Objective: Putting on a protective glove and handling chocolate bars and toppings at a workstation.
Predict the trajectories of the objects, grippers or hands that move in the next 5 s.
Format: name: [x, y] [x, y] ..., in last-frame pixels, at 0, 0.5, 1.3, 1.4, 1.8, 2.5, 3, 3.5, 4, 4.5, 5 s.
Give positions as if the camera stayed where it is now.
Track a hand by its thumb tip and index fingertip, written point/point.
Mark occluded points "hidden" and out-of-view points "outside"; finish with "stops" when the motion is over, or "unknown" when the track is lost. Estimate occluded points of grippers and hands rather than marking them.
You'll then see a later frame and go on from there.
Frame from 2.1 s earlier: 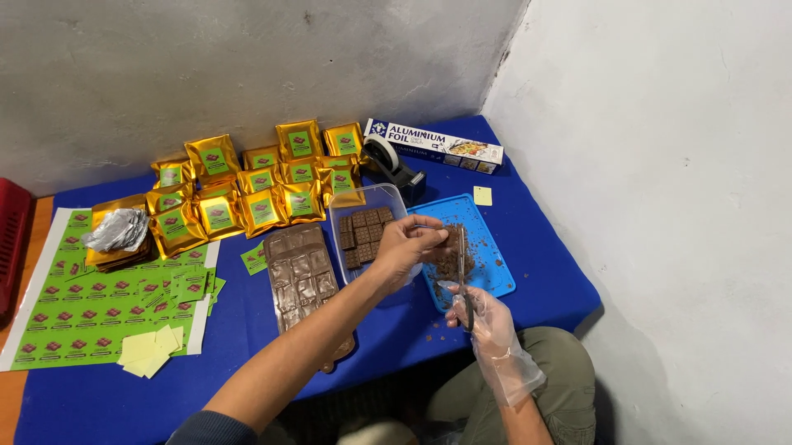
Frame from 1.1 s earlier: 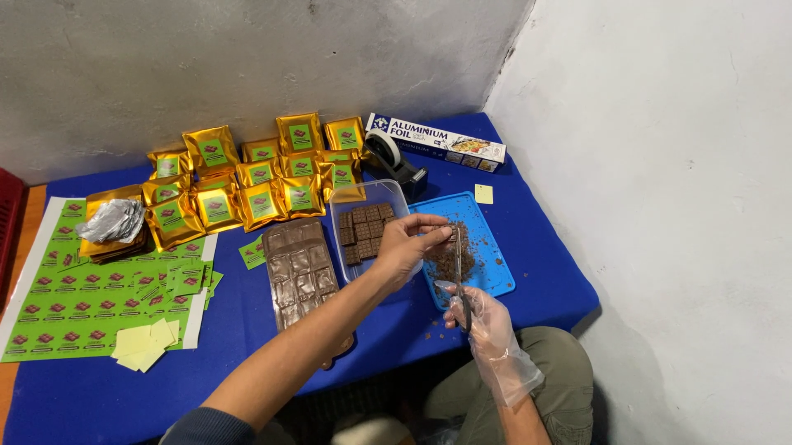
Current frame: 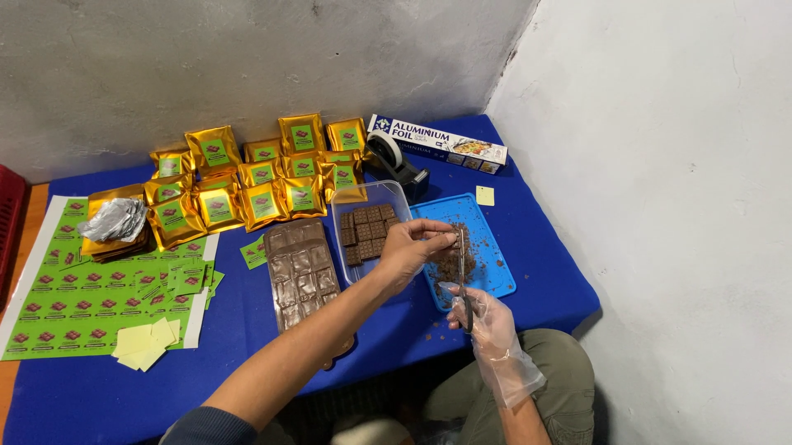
black-handled scissors: [462, 281] [467, 280] [466, 280] [468, 279] [462, 278] [470, 260] [462, 267] hidden hidden hidden [461, 262]
small chocolate bar: [453, 235] [451, 234] [426, 229] [416, 226] [395, 226] [366, 226] [364, 231] [364, 231] [365, 233] [361, 246] [360, 253]
left hand: [454, 238]/[450, 233] [452, 238]/[449, 228] [430, 235]/[427, 222] [422, 231]/[421, 219] [399, 230]/[399, 218] [371, 232]/[370, 215] [368, 237]/[369, 222] [368, 236]/[366, 222] [365, 236]/[361, 224] [348, 223]/[348, 218] [336, 225]/[337, 222]
right hand: [452, 302]/[451, 290] [458, 298]/[454, 287] [453, 295]/[455, 290] [454, 293]/[456, 288] [447, 294]/[452, 287] [483, 283]/[479, 278] [476, 291]/[474, 294] [416, 224]/[412, 218] [362, 235]/[370, 230] [362, 249]/[365, 245] [365, 254]/[361, 252]

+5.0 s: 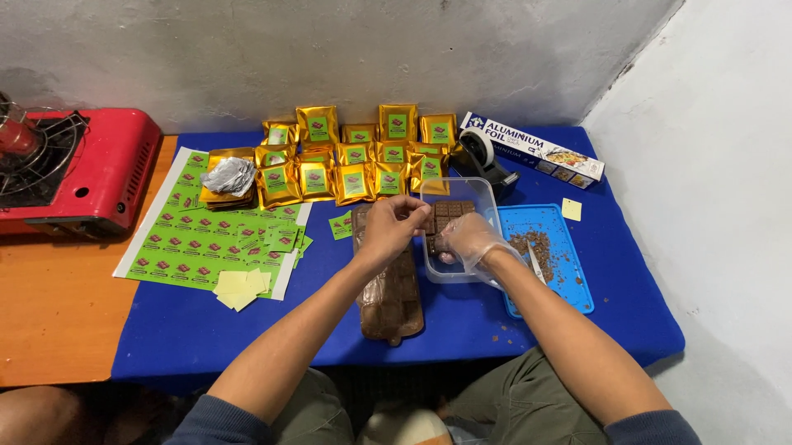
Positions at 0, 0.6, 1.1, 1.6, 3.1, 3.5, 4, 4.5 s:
left hand: [429, 210]/[430, 208] [428, 210]/[427, 209] [426, 210]/[427, 208] [426, 209]/[425, 208] [414, 242]/[415, 235] [403, 289]/[386, 263] [404, 305]/[368, 271] [391, 316]/[343, 288]
right hand: [442, 245]/[438, 242] [449, 247]/[438, 254] [441, 245]/[439, 239] [438, 240]/[435, 234] [439, 245]/[436, 240] [452, 250]/[444, 235] [453, 239]/[451, 238] [470, 230]/[467, 235]

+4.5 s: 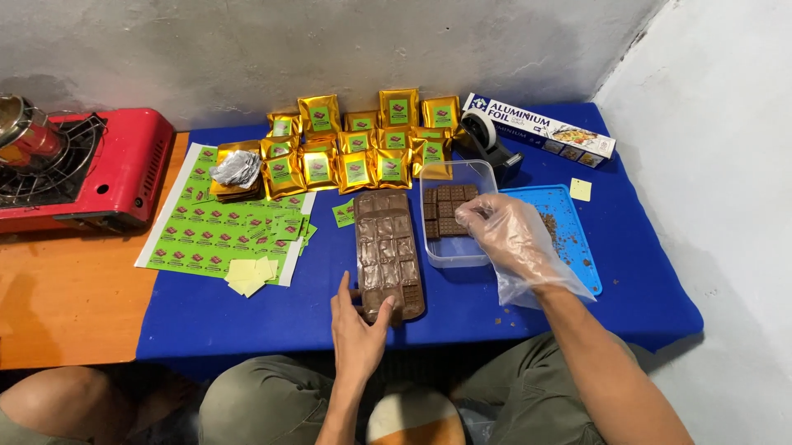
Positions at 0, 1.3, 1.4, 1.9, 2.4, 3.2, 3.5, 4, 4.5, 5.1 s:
left hand: [388, 299]/[344, 273] [377, 299]/[360, 287] [377, 298]/[362, 288] [383, 295]/[384, 291] [385, 295]/[385, 290] [383, 294]/[382, 289] stops
right hand: [462, 212]/[460, 217] [410, 292]/[413, 292] [410, 292]/[412, 291] [408, 297]/[415, 286] [407, 296]/[406, 282] [405, 296]/[405, 283] [406, 296]/[403, 280] stops

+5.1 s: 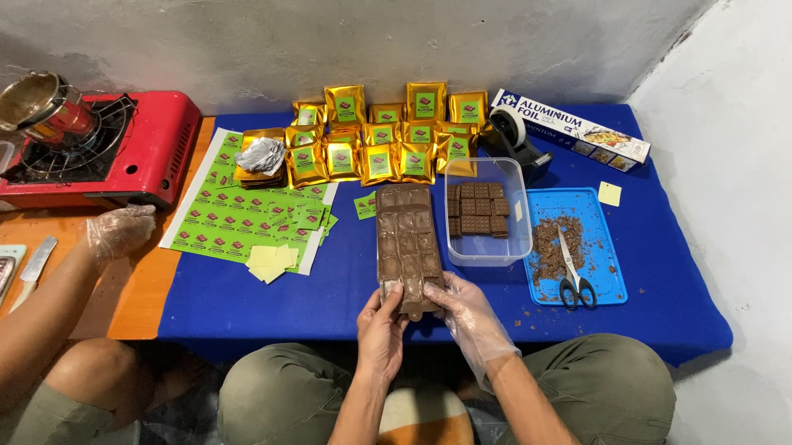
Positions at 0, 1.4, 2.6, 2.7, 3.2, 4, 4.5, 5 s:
small chocolate bar: [433, 287] [429, 287] [425, 288] [427, 289] [437, 283] [483, 247] [484, 234] [517, 224]
left hand: [399, 287]/[399, 280] [397, 285]/[399, 284] [390, 286]/[397, 285] [388, 286]/[397, 286] [391, 297]/[374, 284] [492, 241]/[488, 240] [488, 231]/[485, 229] [522, 226]/[520, 214]
right hand: [424, 289]/[421, 272] [435, 291]/[445, 271] [411, 297]/[416, 262] [415, 298]/[418, 264] [426, 290]/[429, 276] [493, 245]/[483, 246] [556, 252]/[560, 244] [565, 286]/[567, 270]

